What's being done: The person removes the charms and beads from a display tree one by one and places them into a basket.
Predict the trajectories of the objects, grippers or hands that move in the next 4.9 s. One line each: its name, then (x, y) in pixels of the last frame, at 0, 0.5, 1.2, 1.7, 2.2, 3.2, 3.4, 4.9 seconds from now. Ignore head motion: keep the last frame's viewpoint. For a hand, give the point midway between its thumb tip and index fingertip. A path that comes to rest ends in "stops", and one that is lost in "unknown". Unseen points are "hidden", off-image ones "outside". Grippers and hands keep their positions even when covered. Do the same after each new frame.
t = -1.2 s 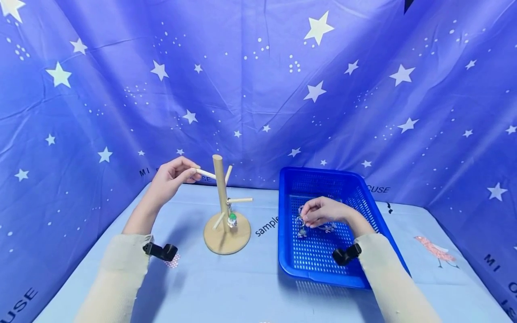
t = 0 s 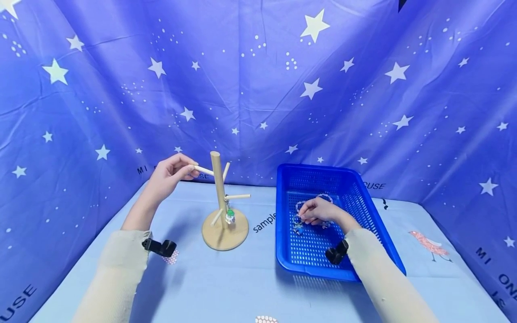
right hand: (305, 219) (305, 208) (306, 185) (284, 180) (260, 184) (234, 192) (232, 195) (236, 196)

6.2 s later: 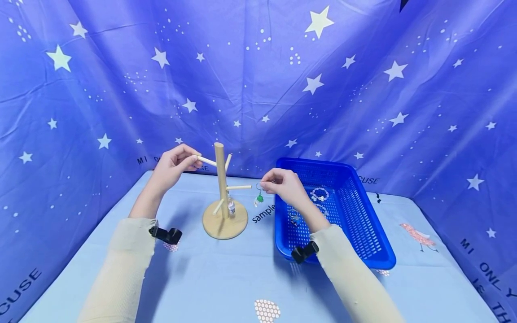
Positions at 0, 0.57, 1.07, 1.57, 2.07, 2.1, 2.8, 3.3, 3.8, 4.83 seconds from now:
green and white charm keychain: (259, 199) (273, 199) (279, 200) (282, 202) (290, 203) (289, 203) (297, 215) (307, 226) (315, 224) (318, 227)
right hand: (264, 184) (277, 183) (288, 184) (299, 188) (308, 192) (308, 192) (316, 205) (322, 217) (326, 210) (311, 193)

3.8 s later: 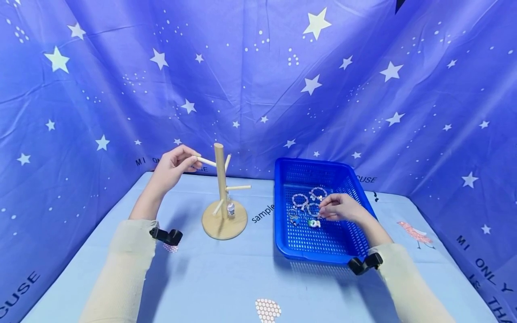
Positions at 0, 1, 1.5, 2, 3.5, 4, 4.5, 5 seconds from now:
right hand: (325, 209) (310, 193) (301, 189) (292, 188) (248, 182) (236, 184) (233, 186) (237, 187)

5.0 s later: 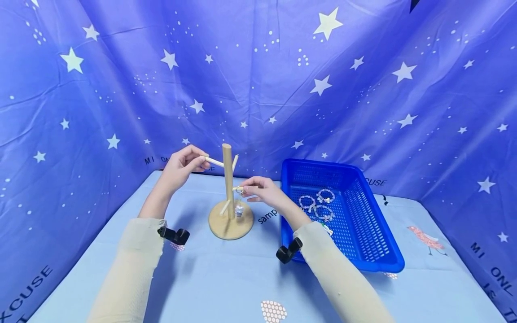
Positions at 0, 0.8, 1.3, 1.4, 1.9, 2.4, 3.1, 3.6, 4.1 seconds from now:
pink and white charm keychain: (239, 210) (259, 206) (278, 204) (279, 205) (292, 205) (320, 216) (336, 231) (340, 232) (343, 228)
right hand: (245, 188) (264, 185) (290, 184) (294, 185) (316, 189) (338, 200) (354, 216) (361, 216) (363, 213)

